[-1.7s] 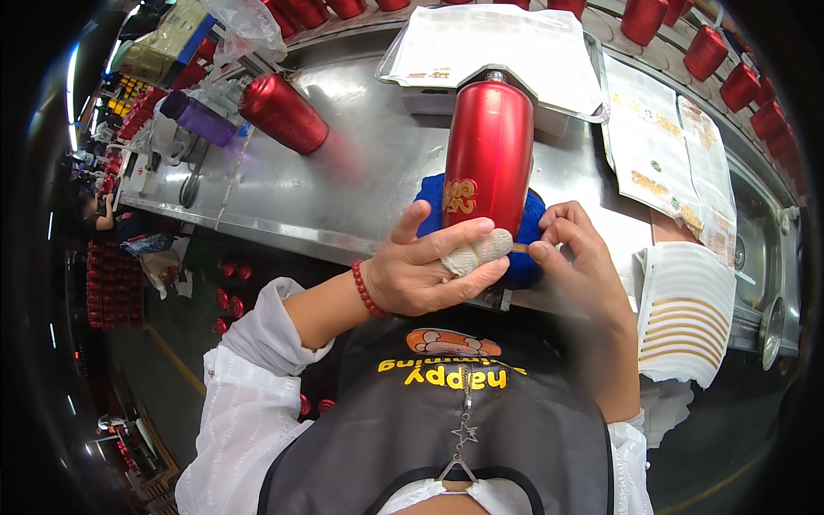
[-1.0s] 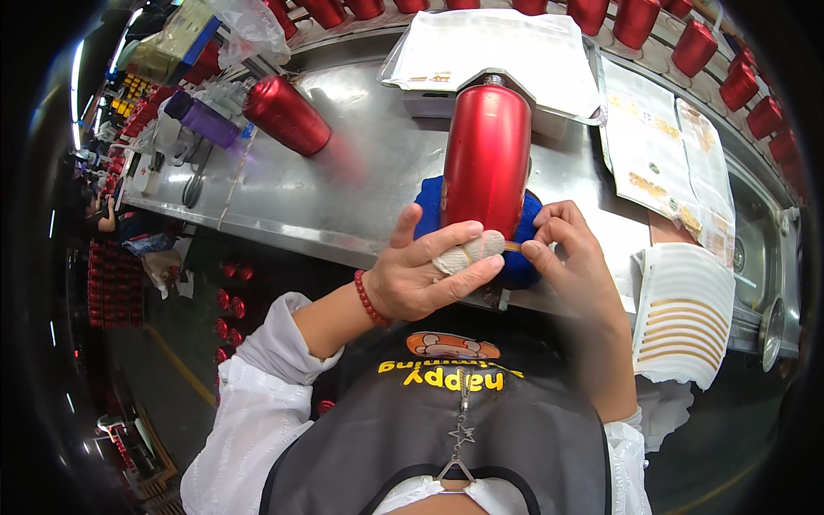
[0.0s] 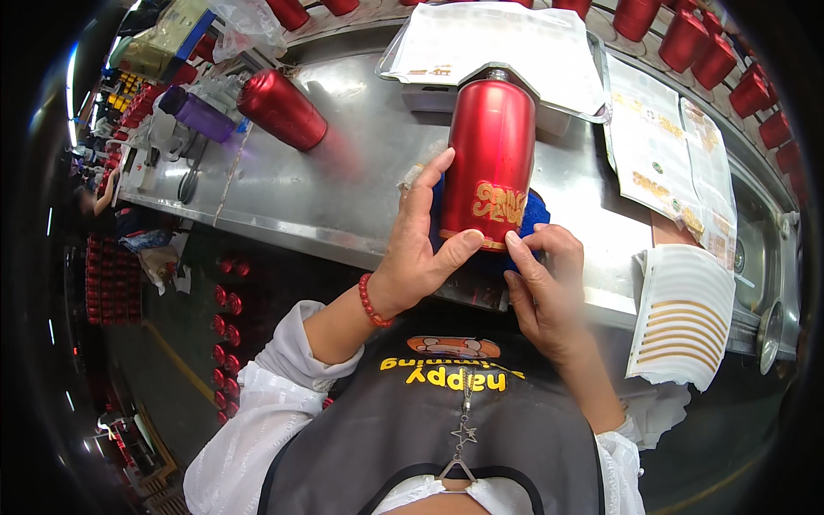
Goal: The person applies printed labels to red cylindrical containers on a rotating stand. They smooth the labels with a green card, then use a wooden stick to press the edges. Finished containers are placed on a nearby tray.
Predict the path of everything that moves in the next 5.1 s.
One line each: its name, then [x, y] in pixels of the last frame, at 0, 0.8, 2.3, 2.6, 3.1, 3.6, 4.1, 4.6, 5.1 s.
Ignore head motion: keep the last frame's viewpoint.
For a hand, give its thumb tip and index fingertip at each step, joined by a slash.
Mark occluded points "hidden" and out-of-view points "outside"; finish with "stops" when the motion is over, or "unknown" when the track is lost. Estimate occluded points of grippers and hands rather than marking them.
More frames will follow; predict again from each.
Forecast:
red bottle: [489, 161] [489, 161] [491, 159] [491, 163] [486, 155] [498, 155] [489, 162] [482, 168] [462, 184]
gold strip label: [479, 241] [479, 241] hidden [487, 242] [477, 242] [473, 241] [470, 240] [468, 254] [454, 276]
left hand: [483, 237]/[447, 153] [484, 240]/[445, 153] [480, 271]/[509, 259] [437, 256]/[456, 240] [462, 247]/[476, 207] [501, 248]/[512, 185] [476, 246]/[454, 175] [468, 253]/[428, 175] [448, 264]/[410, 192]

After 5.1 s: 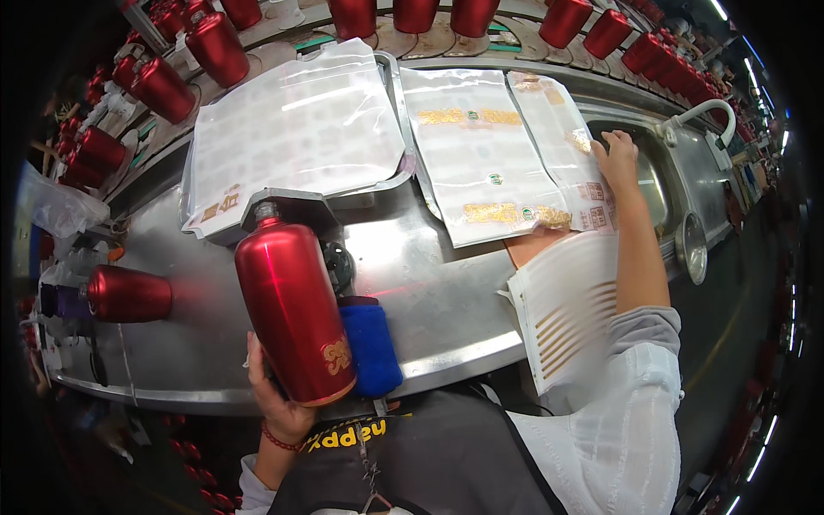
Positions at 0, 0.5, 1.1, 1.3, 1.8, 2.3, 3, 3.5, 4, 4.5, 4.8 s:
gold strip label: [327, 397] [330, 390] [336, 379] [335, 374] [332, 377] [329, 379] [323, 384] stops
square-seal gold character label: [582, 143] [539, 124] outside [241, 413] [221, 403] [209, 380] [214, 346] [216, 340] stops
left hand: [315, 392]/[255, 338] [327, 383]/[260, 333] [346, 371]/[264, 322] [346, 367]/[267, 316] [352, 395]/[363, 391] [302, 292]/[245, 233] [294, 287]/[250, 228] [288, 298]/[252, 237] [270, 292]/[253, 234] [247, 274]/[251, 226] [264, 276]/[260, 228]
right hand: [592, 146]/[595, 137] [557, 108]/[565, 113] [419, 217]/[434, 208] [314, 289]/[318, 274] [289, 275]/[301, 257] [297, 259]/[291, 249] [317, 323]/[294, 277] [315, 322]/[294, 277] [319, 322]/[295, 276] [325, 312]/[303, 261] [328, 320]/[292, 278]

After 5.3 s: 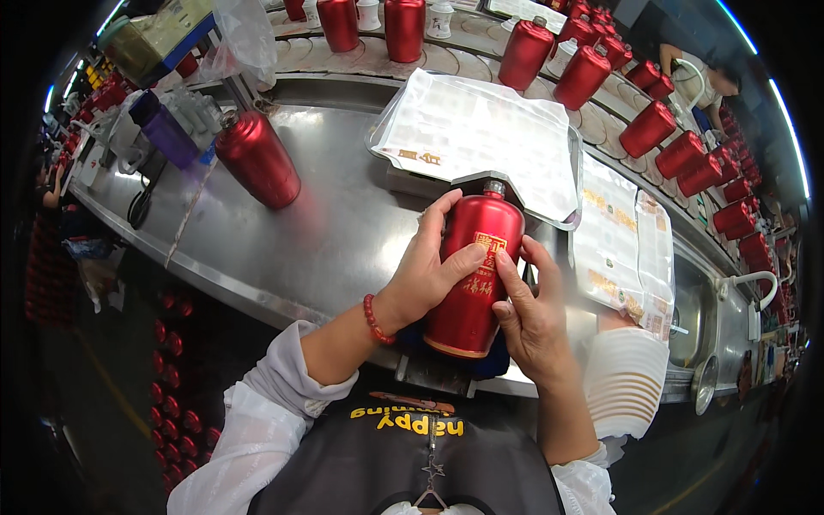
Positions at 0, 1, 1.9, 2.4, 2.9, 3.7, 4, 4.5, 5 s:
red bottle: [474, 273] [476, 272] [480, 277] [477, 274] [481, 278] [229, 398] [193, 388] [201, 387] hidden
dark green card: hidden [547, 269] [521, 323] [466, 263] [436, 310] [390, 379] [375, 367] hidden hidden
square-seal gold character label: [484, 263] [488, 262] [489, 263] [494, 266] [499, 268] [241, 397] hidden hidden hidden
left hand: [476, 249]/[456, 194] [484, 277]/[448, 198] [456, 351]/[488, 272] [459, 351]/[433, 268] [488, 225]/[493, 185] [182, 377]/[182, 359] [180, 383]/[177, 388] [193, 381]/[190, 390] [193, 358]/[182, 351]
right hand: [491, 302]/[496, 256] [529, 270]/[539, 235] [512, 331]/[520, 311] [478, 285]/[464, 273] [567, 280]/[570, 246] [385, 371]/[358, 344] [370, 363]/[343, 336] [437, 272]/[415, 253] [462, 19]/[449, 1]

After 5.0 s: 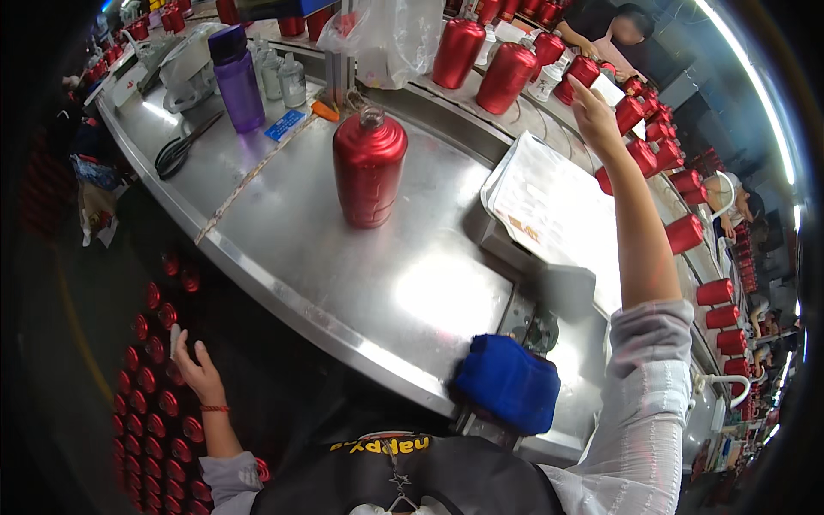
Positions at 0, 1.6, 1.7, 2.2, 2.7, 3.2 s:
red bottle: [506, 77] [520, 334] [521, 334] [524, 337] [534, 345] [539, 355]
left hand: [195, 345]/[183, 333] [564, 299]/[563, 310] [565, 299]/[564, 312] [561, 293]/[572, 306] [554, 295]/[561, 289] [548, 300]/[551, 292]
right hand: [574, 101]/[568, 78] [577, 344]/[576, 314] [576, 345]/[577, 314] [580, 351]/[585, 319] [575, 241]/[554, 227] [560, 228]/[529, 220]

